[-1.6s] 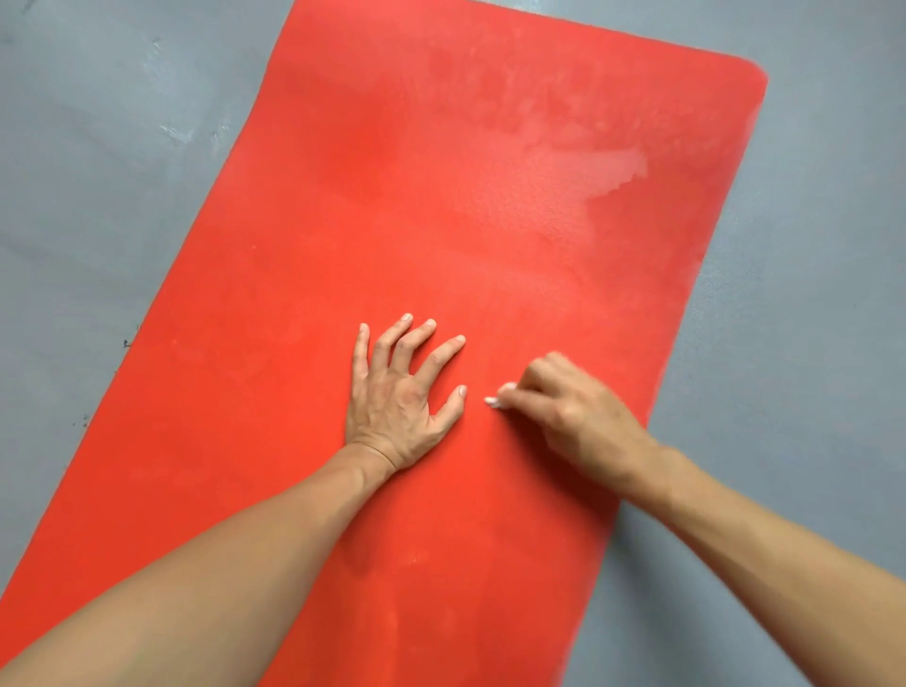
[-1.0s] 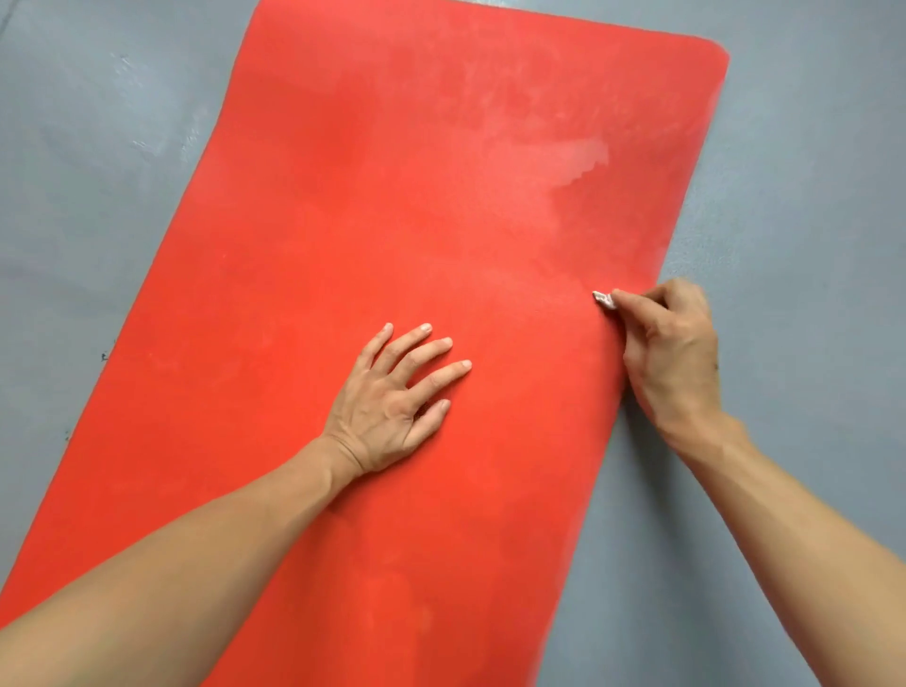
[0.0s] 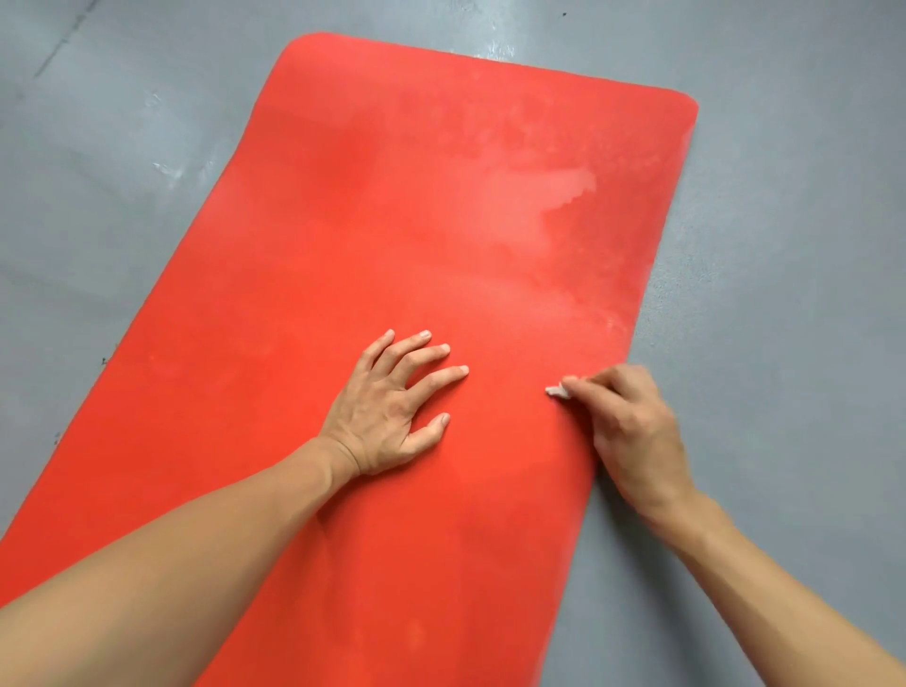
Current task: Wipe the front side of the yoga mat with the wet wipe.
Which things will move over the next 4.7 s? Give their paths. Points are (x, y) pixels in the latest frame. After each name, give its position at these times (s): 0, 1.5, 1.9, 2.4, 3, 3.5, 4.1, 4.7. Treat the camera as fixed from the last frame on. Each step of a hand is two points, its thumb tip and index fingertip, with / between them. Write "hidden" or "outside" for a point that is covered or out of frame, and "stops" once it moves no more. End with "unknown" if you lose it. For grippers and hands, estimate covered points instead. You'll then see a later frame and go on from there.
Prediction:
crumpled white wet wipe: (558, 391) (554, 244) (539, 261) (559, 246) (561, 259) (556, 249) (617, 207) (542, 232)
left hand: (445, 410)/(460, 362) (435, 403)/(460, 365) (436, 408)/(460, 370) (454, 306)/(474, 270) (489, 308)/(498, 266) (485, 308)/(501, 270) stops
right hand: (573, 381)/(564, 376) (567, 248)/(563, 246) (554, 261)/(550, 262) (578, 245)/(577, 256) (586, 268)/(578, 256) (574, 257)/(569, 254) (632, 205)/(628, 212) (556, 230)/(548, 232)

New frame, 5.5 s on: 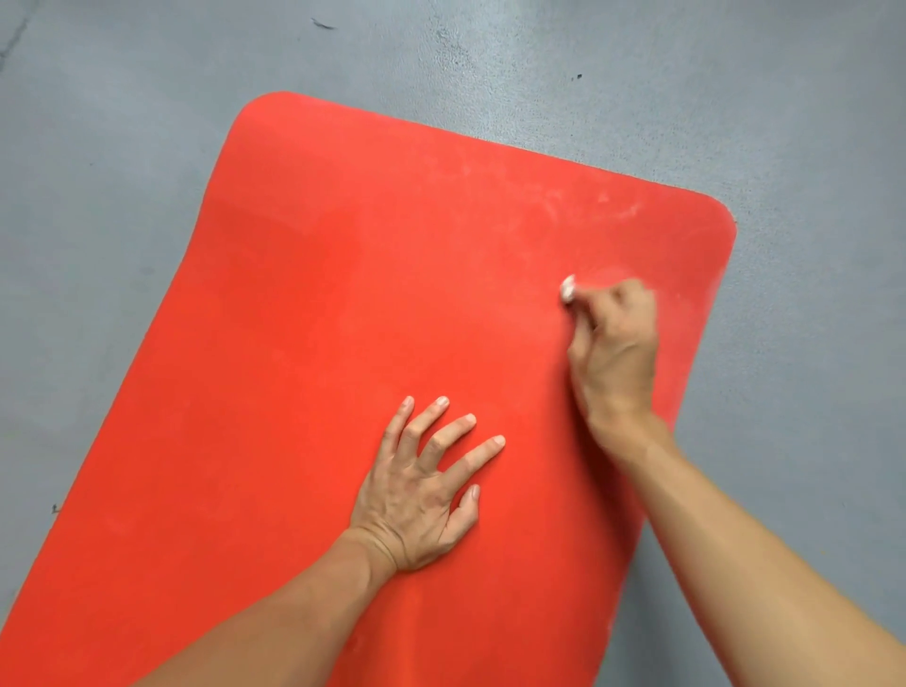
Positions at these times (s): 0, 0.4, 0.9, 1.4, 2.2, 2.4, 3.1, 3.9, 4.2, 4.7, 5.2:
crumpled white wet wipe: (569, 289) (486, 386) (416, 430) (411, 390) (409, 349) (441, 312) (420, 331) (381, 363) (385, 361) (389, 363) (348, 354)
left hand: (473, 479)/(496, 431) (468, 478)/(487, 431) (394, 443)/(403, 387) (396, 448)/(405, 388) (395, 450)/(406, 389) (395, 451)/(406, 390) (398, 450)/(407, 388) (397, 447)/(403, 392) (377, 446)/(384, 394) (318, 417)/(321, 364) (317, 418)/(318, 363)
right hand: (583, 303)/(571, 300) (506, 392)/(502, 387) (433, 428)/(434, 431) (420, 397)/(420, 392) (425, 360)/(420, 356) (456, 319)/(451, 309) (432, 329)/(424, 326) (402, 378)/(385, 358) (403, 370)/(394, 354) (402, 368)/(397, 359) (354, 350)/(365, 347)

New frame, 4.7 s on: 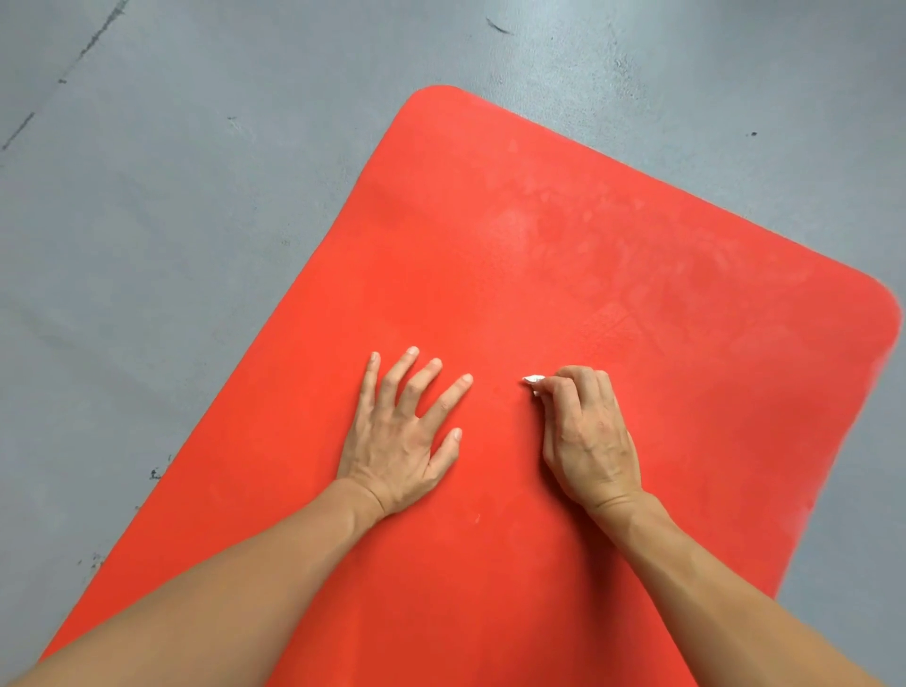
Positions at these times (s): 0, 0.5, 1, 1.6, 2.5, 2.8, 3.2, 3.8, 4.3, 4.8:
crumpled white wet wipe: (535, 382) (511, 370) (526, 333) (570, 265) (542, 254) (533, 247) (521, 289) (473, 311) (458, 336) (459, 338)
left hand: (454, 424)/(462, 371) (451, 425)/(458, 370) (452, 425)/(460, 370) (452, 426)/(461, 372) (450, 427)/(461, 372) (451, 427)/(460, 372) (451, 427)/(460, 371) (452, 429)/(463, 374) (417, 407)/(421, 362) (381, 392)/(381, 344)
right hand: (551, 391)/(542, 380) (528, 369)/(521, 364) (538, 343)/(538, 324) (572, 274)/(570, 274) (543, 258)/(547, 271) (523, 255)/(538, 276) (524, 295)/(525, 293) (488, 324)/(487, 308) (472, 341)/(468, 339) (476, 342)/(472, 338)

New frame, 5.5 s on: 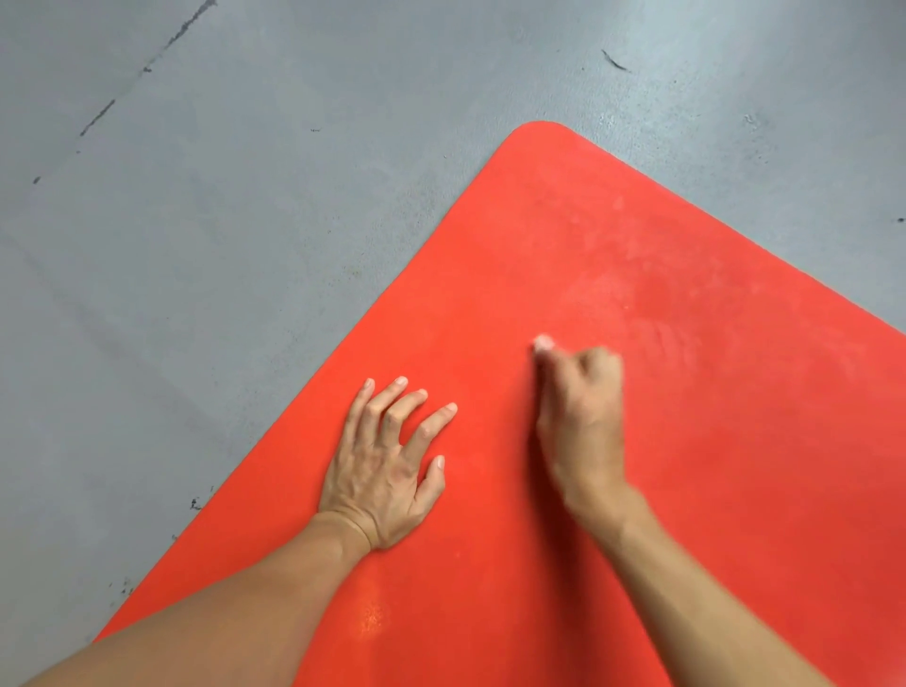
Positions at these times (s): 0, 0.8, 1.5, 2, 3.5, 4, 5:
crumpled white wet wipe: (542, 346) (573, 287) (470, 371) (550, 307) (527, 307) (524, 306) (429, 301)
left hand: (438, 451)/(446, 398) (439, 452)/(447, 399) (438, 452)/(447, 399) (438, 451)/(446, 399) (390, 408)/(381, 362) stops
right hand: (554, 363)/(545, 349) (589, 288)/(583, 296) (490, 375)/(476, 354) (561, 308)/(557, 302) (542, 315)/(540, 311) (542, 314)/(539, 312) (448, 311)/(437, 297)

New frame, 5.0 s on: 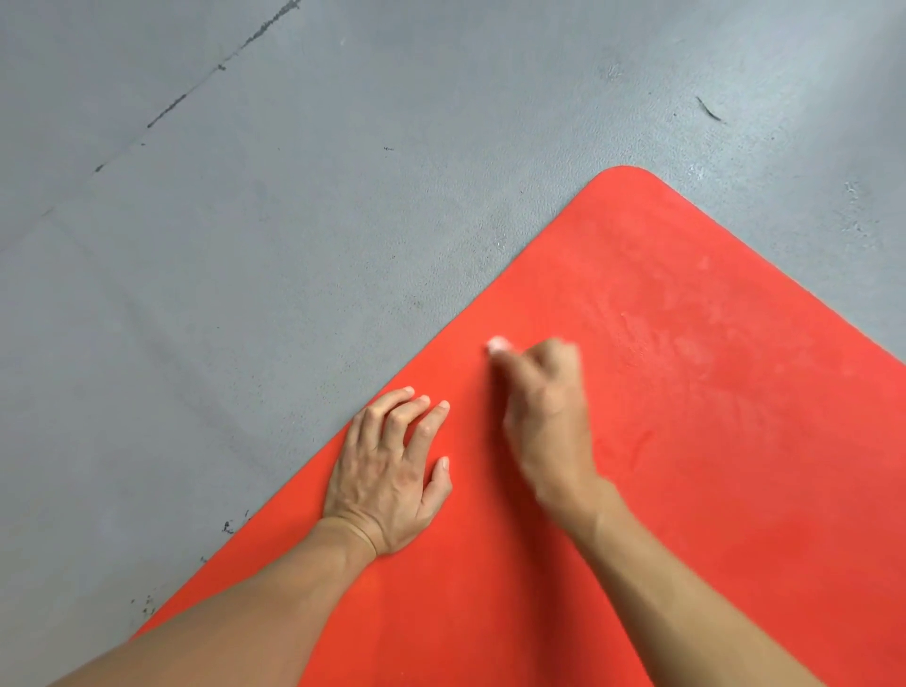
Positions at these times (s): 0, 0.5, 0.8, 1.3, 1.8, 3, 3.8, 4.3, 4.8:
crumpled white wet wipe: (497, 346) (440, 368) (453, 307) (420, 332) (469, 386) (629, 315) (553, 293) (541, 234) (572, 198)
left hand: (440, 455)/(434, 400) (440, 456)/(434, 403) (442, 457)/(434, 403) (441, 456)/(434, 402) (439, 454)/(433, 401) (514, 359)/(515, 310) (530, 375)/(544, 326) stops
right hand: (517, 360)/(504, 342) (458, 382)/(439, 358) (468, 319)/(457, 303) (432, 350)/(423, 334) (499, 401)/(479, 368) (642, 345)/(639, 311) (573, 312)/(561, 283) (565, 240)/(542, 225) (593, 207)/(570, 198)

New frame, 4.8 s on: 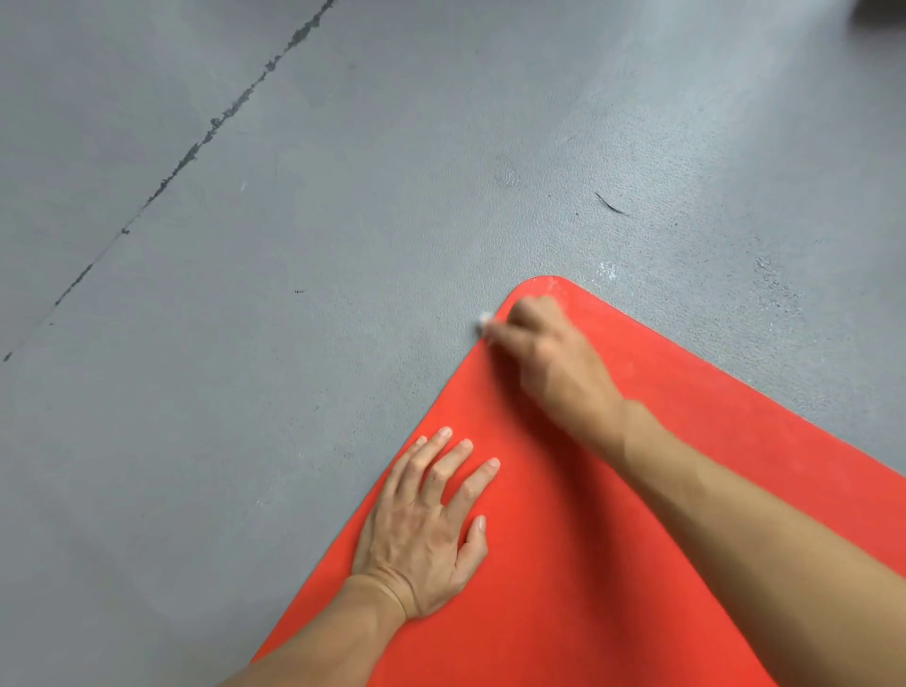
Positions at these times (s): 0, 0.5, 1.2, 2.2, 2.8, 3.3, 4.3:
crumpled white wet wipe: (486, 323) (554, 287) (518, 406) (467, 379) (579, 327) (634, 357) (598, 439)
left hand: (478, 516)/(488, 455) (476, 514)/(489, 455) (475, 512)/(488, 453) (476, 515)/(487, 454) (476, 514)/(488, 454) (475, 511)/(488, 454) (566, 472)/(557, 415)
right hand: (506, 332)/(485, 320) (562, 298)/(553, 292) (536, 424)/(519, 396) (477, 384)/(466, 381) (587, 336)/(575, 327) (645, 376)/(639, 360) (617, 459)/(602, 428)

